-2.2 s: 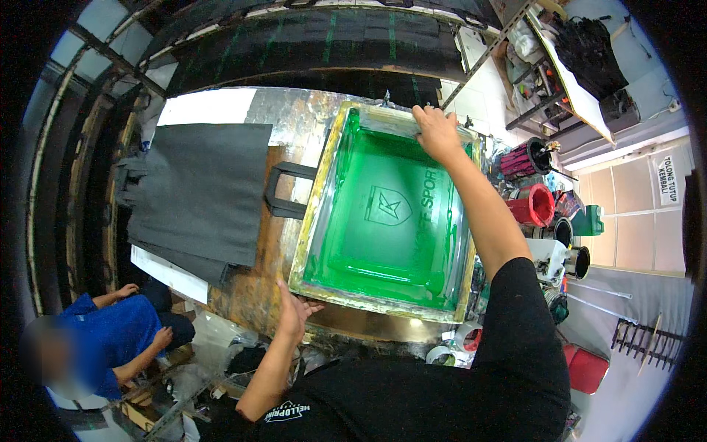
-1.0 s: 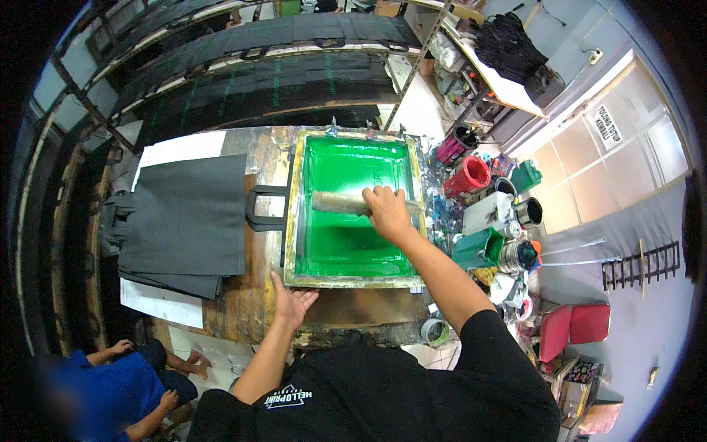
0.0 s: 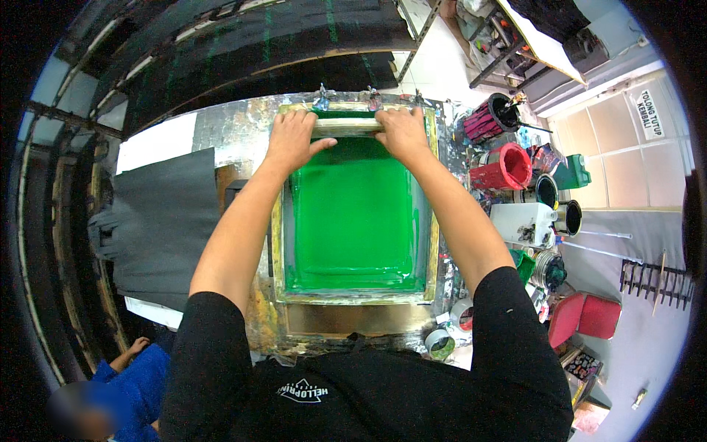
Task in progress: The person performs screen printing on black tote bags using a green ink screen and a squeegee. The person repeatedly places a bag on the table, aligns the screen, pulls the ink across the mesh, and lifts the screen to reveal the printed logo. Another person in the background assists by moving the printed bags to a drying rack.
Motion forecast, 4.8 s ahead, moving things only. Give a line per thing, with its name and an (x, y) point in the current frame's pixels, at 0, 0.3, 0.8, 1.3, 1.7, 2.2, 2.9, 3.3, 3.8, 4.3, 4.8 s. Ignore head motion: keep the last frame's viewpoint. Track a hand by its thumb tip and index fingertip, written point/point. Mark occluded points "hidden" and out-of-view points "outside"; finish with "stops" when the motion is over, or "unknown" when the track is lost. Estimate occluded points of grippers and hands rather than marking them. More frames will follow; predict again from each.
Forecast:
wooden squeegee: (351, 125) (349, 131) (350, 211) (352, 270) (357, 279) (355, 291) (354, 178) (361, 143) (359, 137) (358, 129) (358, 131)
screen printing frame with green ink: (355, 204) (355, 204) (355, 204) (355, 204) (355, 204) (356, 209) (371, 164) (370, 152) (373, 137) (374, 127) (371, 125)
black tote bag: (345, 203) (345, 203) (345, 203) (345, 203) (345, 203) (345, 203) (345, 203) (358, 203) (284, 240) (178, 260) (133, 330)
left hand: (332, 142)/(311, 120) (327, 138)/(305, 129) (330, 220)/(308, 211) (332, 279)/(312, 272) (303, 293)/(269, 261) (298, 297)/(267, 266) (262, 237)/(214, 209) (285, 245)/(269, 243) (189, 253)/(182, 252) (137, 318)/(135, 317) (229, 237)/(214, 231)
right hand: (380, 138)/(380, 120) (380, 140)/(378, 128) (387, 215)/(380, 202) (386, 278)/(383, 264) (379, 289)/(374, 274) (382, 303)/(378, 288) (377, 187)/(447, 168) (380, 139)/(456, 128) (390, 141)/(459, 133) (411, 146)/(465, 132) (412, 143)/(464, 138)

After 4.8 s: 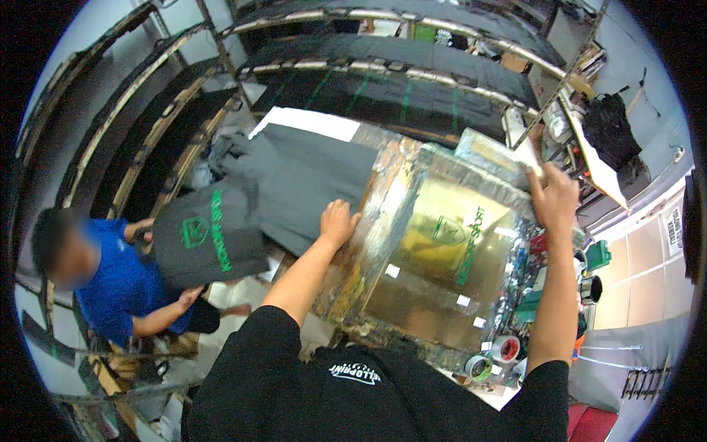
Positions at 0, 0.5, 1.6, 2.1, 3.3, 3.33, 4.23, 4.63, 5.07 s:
wooden squeegee: (506, 162) (511, 163) (513, 165) (512, 162) (451, 267) (452, 261) (475, 185) (467, 185) (460, 211)
screen printing frame with green ink: (492, 180) (498, 185) (488, 195) (492, 191) (456, 236) stops
black tote bag: (309, 182) (309, 175) (444, 244) (450, 245) (446, 238) stops
left hand: (356, 217)/(344, 207) (343, 204)/(343, 199) (453, 286)/(460, 267) (460, 296)/(465, 276) (373, 259)/(380, 273) (372, 260)/(378, 273) (416, 242)/(398, 247) (456, 184)/(446, 170) (444, 211)/(433, 199)
right hand: (528, 170)/(545, 179) (530, 168)/(547, 181) (525, 162)/(542, 174) (524, 162)/(542, 173) (466, 284)/(473, 264) (468, 277)/(474, 257) (487, 202)/(493, 185) (481, 203)/(484, 187) (478, 222)/(477, 214)

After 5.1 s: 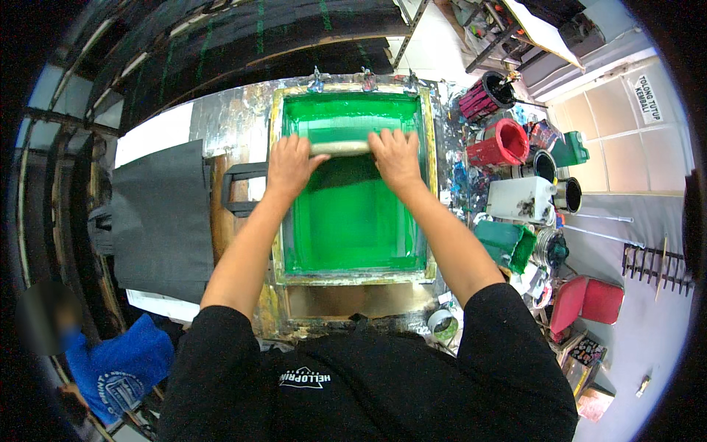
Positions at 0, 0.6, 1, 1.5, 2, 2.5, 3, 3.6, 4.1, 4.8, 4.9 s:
wooden squeegee: (346, 148) (350, 250) (356, 263) (356, 268) (357, 150) (343, 96) (351, 71) (352, 95) (361, 104) (346, 97) (343, 94)
screen printing frame with green ink: (353, 185) (353, 185) (355, 183) (354, 185) (370, 156) (359, 124) (367, 106) (368, 114) (377, 120) (360, 120) (360, 119)
black tote bag: (341, 188) (341, 188) (341, 188) (341, 188) (341, 188) (355, 188) (275, 258) (158, 256) (130, 304) stops
left hand: (324, 158)/(303, 151) (331, 262)/(313, 251) (299, 275)/(275, 248) (296, 279)/(266, 249) (261, 213)/(208, 182) (287, 225)/(268, 223) (174, 230)/(171, 231) (104, 296)/(105, 295) (145, 282)/(136, 281) (219, 222)/(208, 221) (209, 221)/(203, 223)
right hand: (379, 150)/(372, 140) (385, 253)/(380, 245) (380, 273)/(374, 259) (384, 279)/(380, 260) (376, 160)/(436, 136) (369, 95)/(444, 79) (374, 64)/(443, 69) (379, 96)/(448, 99) (391, 108)/(453, 107) (377, 95)/(441, 95) (372, 95)/(437, 93)

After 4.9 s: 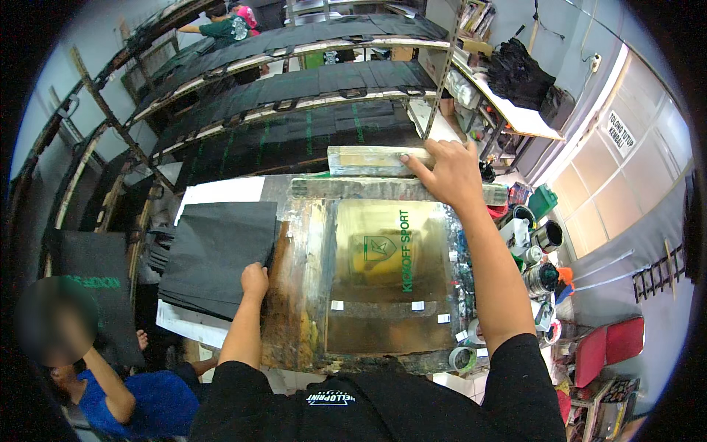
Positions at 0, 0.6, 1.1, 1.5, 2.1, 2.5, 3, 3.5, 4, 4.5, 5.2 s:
wooden squeegee: (392, 161) (393, 162) (397, 160) (396, 162) (394, 184) (393, 267) (391, 288) (385, 197) (385, 194) (381, 195) (381, 300)
screen printing frame with green ink: (395, 189) (399, 189) (393, 190) (395, 192) (398, 207) (386, 245) stops
black tote bag: (220, 252) (319, 249) (370, 249) (374, 251) (379, 253) stops
left hand: (265, 268)/(259, 270) (380, 260)/(371, 255) (388, 321)/(380, 283) unknown
right hand: (405, 159)/(432, 161) (405, 158)/(434, 161) (405, 158)/(431, 155) (405, 156)/(431, 151) (407, 189)/(432, 182) (414, 280)/(413, 255) (413, 294)/(410, 274) (399, 209)/(398, 189) (402, 202)/(399, 184) (400, 197)/(396, 190) (407, 300)/(404, 294)

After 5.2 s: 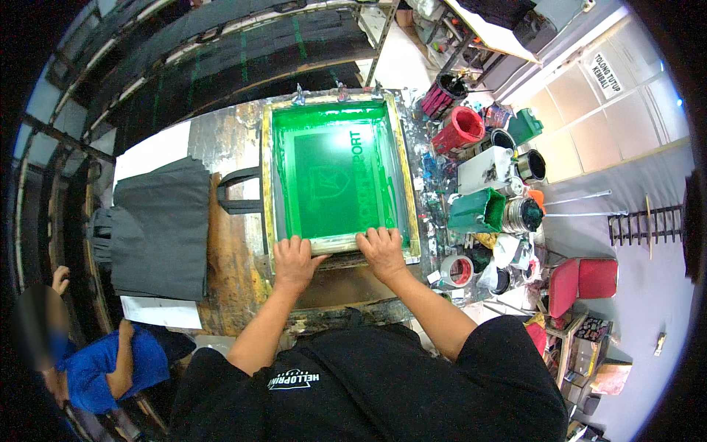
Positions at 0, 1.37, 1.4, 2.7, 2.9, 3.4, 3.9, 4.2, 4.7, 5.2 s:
wooden squeegee: (337, 244) (342, 248) (343, 246) (327, 91) (322, 88) (320, 97) (327, 88) stops
screen printing frame with green ink: (338, 181) (339, 178) (340, 176) (343, 125) (340, 120) (341, 118) (343, 117) (344, 109) (342, 106) (347, 104)
black tote bag: (329, 185) (329, 185) (329, 185) (337, 198) (305, 215) (185, 260) hidden hidden hidden hidden
left hand: (324, 253)/(305, 245) (288, 271)/(256, 249) (287, 269)/(255, 246) (274, 208)/(269, 211) (241, 180)/(240, 182) (110, 278)/(115, 272) (217, 267)/(214, 264) (336, 284)/(330, 277) (212, 239)/(201, 238) (191, 228)/(191, 228)
right hand: (367, 242)/(363, 235) (368, 257)/(369, 236) (366, 254)/(370, 232) (337, 84)/(382, 81) (337, 86)/(384, 83) (333, 93)/(376, 86) (341, 90)/(383, 85) (353, 87)/(395, 85) (356, 78)/(397, 77) (363, 74)/(397, 70)

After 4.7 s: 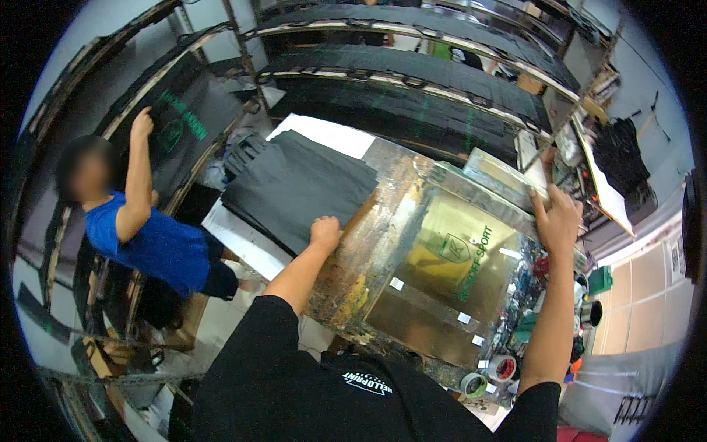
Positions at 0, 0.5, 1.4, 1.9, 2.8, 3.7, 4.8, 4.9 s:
wooden squeegee: (511, 183) (513, 184) (515, 185) (515, 184) (503, 223) (447, 291) (475, 218) (474, 220)
screen printing frame with green ink: (500, 203) (503, 204) (492, 216) (493, 213) (485, 232) (460, 255) stops
black tote bag: (300, 190) (296, 187) (413, 241) (455, 260) (453, 251) stops
left hand: (340, 232)/(330, 224) (332, 211)/(331, 211) (410, 307)/(413, 274) (449, 328)/(457, 290) (401, 214)/(426, 221) (379, 268)/(387, 285) (415, 272)/(398, 274) (421, 266)/(406, 261)
right hand: (533, 191)/(550, 202) (535, 191)/(550, 198) (527, 186)/(545, 197) (526, 184)/(545, 196) (508, 232)/(528, 233) (459, 307)/(469, 288) (492, 231)/(493, 219) (492, 233)/(492, 222)

